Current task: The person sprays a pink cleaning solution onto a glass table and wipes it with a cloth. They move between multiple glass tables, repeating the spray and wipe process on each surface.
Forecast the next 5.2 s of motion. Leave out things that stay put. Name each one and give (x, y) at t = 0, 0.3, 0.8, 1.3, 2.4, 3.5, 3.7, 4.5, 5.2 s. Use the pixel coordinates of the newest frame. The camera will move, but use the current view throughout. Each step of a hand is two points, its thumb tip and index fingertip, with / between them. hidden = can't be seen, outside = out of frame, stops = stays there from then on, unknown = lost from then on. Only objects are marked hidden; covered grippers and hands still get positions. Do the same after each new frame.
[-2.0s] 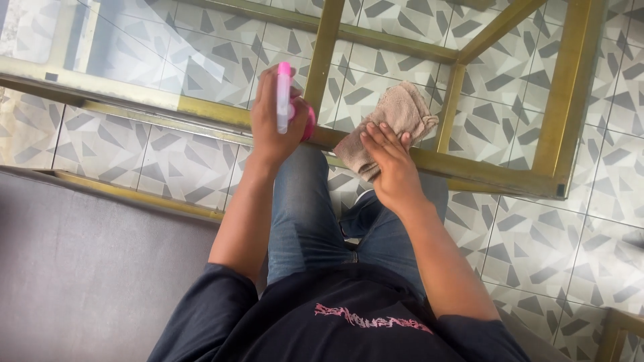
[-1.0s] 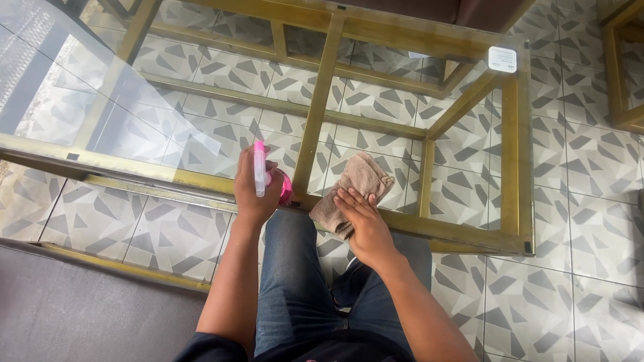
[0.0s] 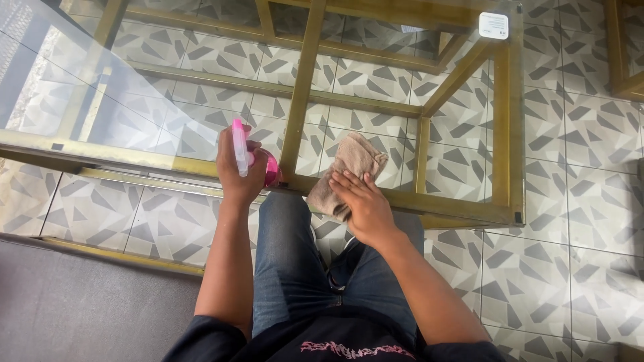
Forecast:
pink spray bottle: (253, 160) (256, 158) (274, 152) (317, 161) (366, 180) (322, 181) (312, 181) (314, 201) (326, 196)
beige cleaning cloth: (347, 175) (339, 130) (332, 82) (381, 157) (425, 133) (375, 126) (349, 79) (468, 97) (533, 112)
left hand: (256, 151)/(247, 127) (260, 151)/(250, 125) (275, 143)/(268, 120) (322, 154)/(321, 131) (376, 176)/(382, 153) (333, 176)/(334, 151) (321, 176)/(322, 153) (325, 198)/(324, 170) (334, 191)/(336, 167)
right hand: (354, 206)/(329, 182) (340, 161)/(319, 136) (331, 113)/(316, 90) (384, 187)/(366, 157) (417, 156)/(406, 129) (357, 115)/(357, 107) (329, 74)/(329, 67) (467, 117)/(469, 113) (531, 106)/(538, 100)

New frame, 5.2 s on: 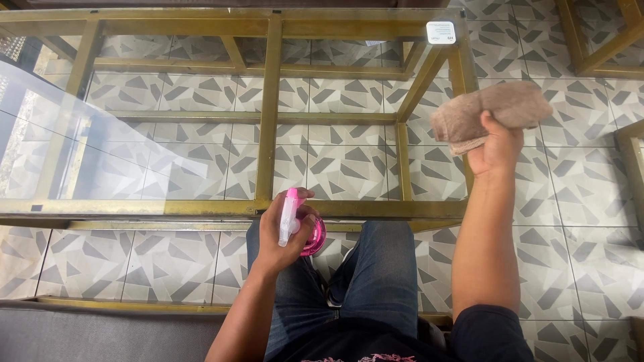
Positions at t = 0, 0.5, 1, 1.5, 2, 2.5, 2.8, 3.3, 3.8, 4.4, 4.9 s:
pink spray bottle: (302, 225) (306, 222) (325, 197) (312, 194) (296, 202) (341, 216) (325, 219) (287, 206) (274, 199) (266, 208) (283, 213)
beige cleaning cloth: (490, 114) (462, 127) (366, 135) (465, 117) (323, 126) (471, 128) (443, 116) (349, 148) (443, 138) (354, 165) (452, 163)
left hand: (310, 219)/(308, 196) (316, 218)/(312, 192) (335, 192)/(332, 169) (321, 186)/(317, 167) (304, 187)/(304, 173) (355, 196)/(353, 198) (337, 202)/(337, 200) (297, 188)/(296, 177) (280, 180)/(276, 167) (266, 191)/(263, 178) (290, 199)/(288, 184)
right hand: (487, 108)/(493, 101) (453, 127)/(459, 112) (358, 158)/(349, 131) (458, 127)/(457, 102) (324, 141)/(306, 124) (473, 137)/(471, 118) (419, 122)/(426, 103) (357, 170)/(337, 152) (419, 153)/(431, 127) (361, 186)/(343, 169) (441, 180)/(440, 157)

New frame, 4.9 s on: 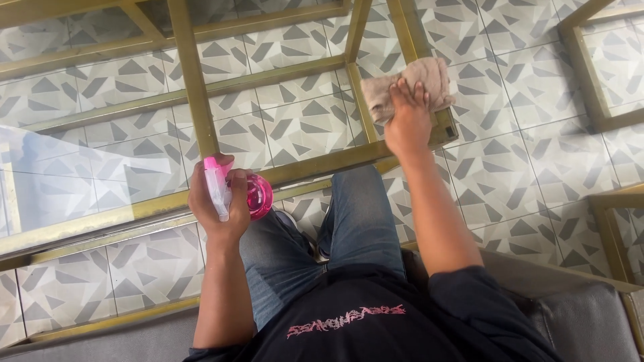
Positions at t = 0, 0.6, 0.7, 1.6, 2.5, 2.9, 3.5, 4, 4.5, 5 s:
pink spray bottle: (236, 191) (254, 184) (256, 181) (333, 134) (294, 168) (258, 184) (230, 184) (177, 196) (219, 192) (211, 181)
beige cleaning cloth: (406, 92) (410, 57) (409, 42) (421, 85) (395, 134) (302, 145) (368, 120) (263, 152) (410, 112) (296, 120)
left hand: (239, 174)/(232, 158) (256, 163)/(250, 152) (258, 161)/(253, 151) (338, 116)/(334, 103) (302, 151)/(292, 135) (262, 168)/(244, 151) (232, 165)/(204, 154) (169, 174)/(160, 164) (213, 166)/(206, 152) (207, 162)/(195, 149)
right hand: (399, 113)/(393, 88) (404, 77)/(397, 49) (403, 61)/(397, 29) (403, 108)/(411, 76) (377, 160)/(378, 122) (293, 165)/(279, 142) (354, 141)/(348, 115) (265, 174)/(240, 164) (396, 135)/(387, 112) (291, 146)/(273, 121)

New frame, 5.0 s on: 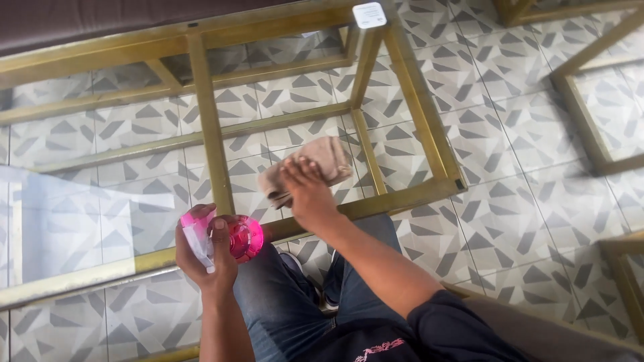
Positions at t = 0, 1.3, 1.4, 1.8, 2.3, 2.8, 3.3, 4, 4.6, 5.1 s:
pink spray bottle: (223, 238) (201, 205) (211, 209) (240, 219) stops
beige cleaning cloth: (305, 171) (236, 125) (234, 131) (301, 181) (249, 106) (310, 178) (291, 80) (351, 146) (357, 109) (366, 128)
left hand: (220, 220)/(210, 207) (199, 187)/(187, 174) (209, 190)/(198, 176) (241, 202)/(233, 186) (244, 206)/(234, 190) (241, 200)/(231, 187) (237, 205)/(231, 193) (235, 202)/(228, 191) (235, 204)/(228, 193) (241, 201)/(227, 189)
right hand: (300, 196)/(282, 172) (224, 137)/(212, 127) (231, 145)/(217, 134) (309, 201)/(281, 189) (247, 128)/(233, 111) (321, 203)/(293, 180) (282, 101)/(276, 77) (340, 168)/(338, 140) (350, 133)/(345, 108) (355, 148)/(353, 124)

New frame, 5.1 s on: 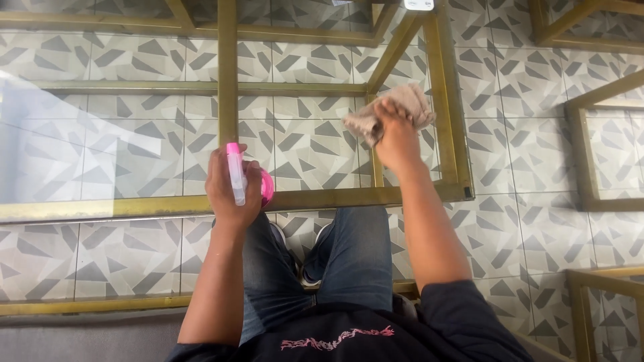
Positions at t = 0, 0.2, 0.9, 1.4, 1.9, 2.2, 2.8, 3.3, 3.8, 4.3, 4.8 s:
pink spray bottle: (249, 181) (249, 182) (248, 175) (241, 170) (149, 241) (52, 251) outside (22, 247) outside outside outside
beige cleaning cloth: (389, 114) (393, 61) (364, 161) (329, 130) (277, 203) (231, 204) (191, 140) (197, 140) (186, 115) (123, 128) (147, 155)
left hand: (253, 162)/(241, 146) (253, 164)/(241, 149) (260, 170)/(240, 144) (261, 162)/(250, 135) (170, 235)/(157, 207) (66, 250)/(62, 228) outside (37, 231)/(28, 232) outside outside outside
right hand: (374, 132)/(377, 107) (373, 74)/(381, 53) (361, 182)/(348, 155) (325, 130)/(325, 122) (294, 189)/(290, 173) (235, 197)/(243, 174) (192, 166)/(172, 134) (192, 151)/(189, 126) (182, 121)/(167, 104) (125, 153)/(101, 126) (139, 170)/(120, 144)

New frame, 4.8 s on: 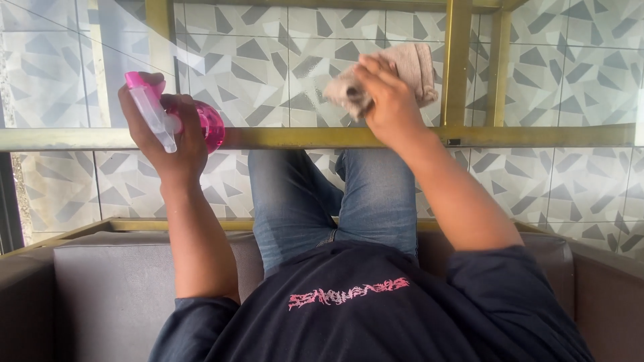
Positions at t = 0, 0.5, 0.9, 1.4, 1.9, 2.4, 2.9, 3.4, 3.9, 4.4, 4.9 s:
beige cleaning cloth: (382, 79) (409, 101) (431, 118) (445, 110) (458, 102) (437, 37) (408, 25) (340, 67) (324, 26) (336, 93) (292, 5)
left hand: (177, 100)/(160, 85) (177, 106)/(163, 91) (177, 99)/(165, 88) (180, 102)/(169, 93) (173, 101)/(158, 87) (173, 105)/(156, 89) (177, 114)/(153, 87) (176, 106)/(146, 73) (177, 106)/(148, 81) (180, 102)/(149, 75) (172, 111)/(149, 88)

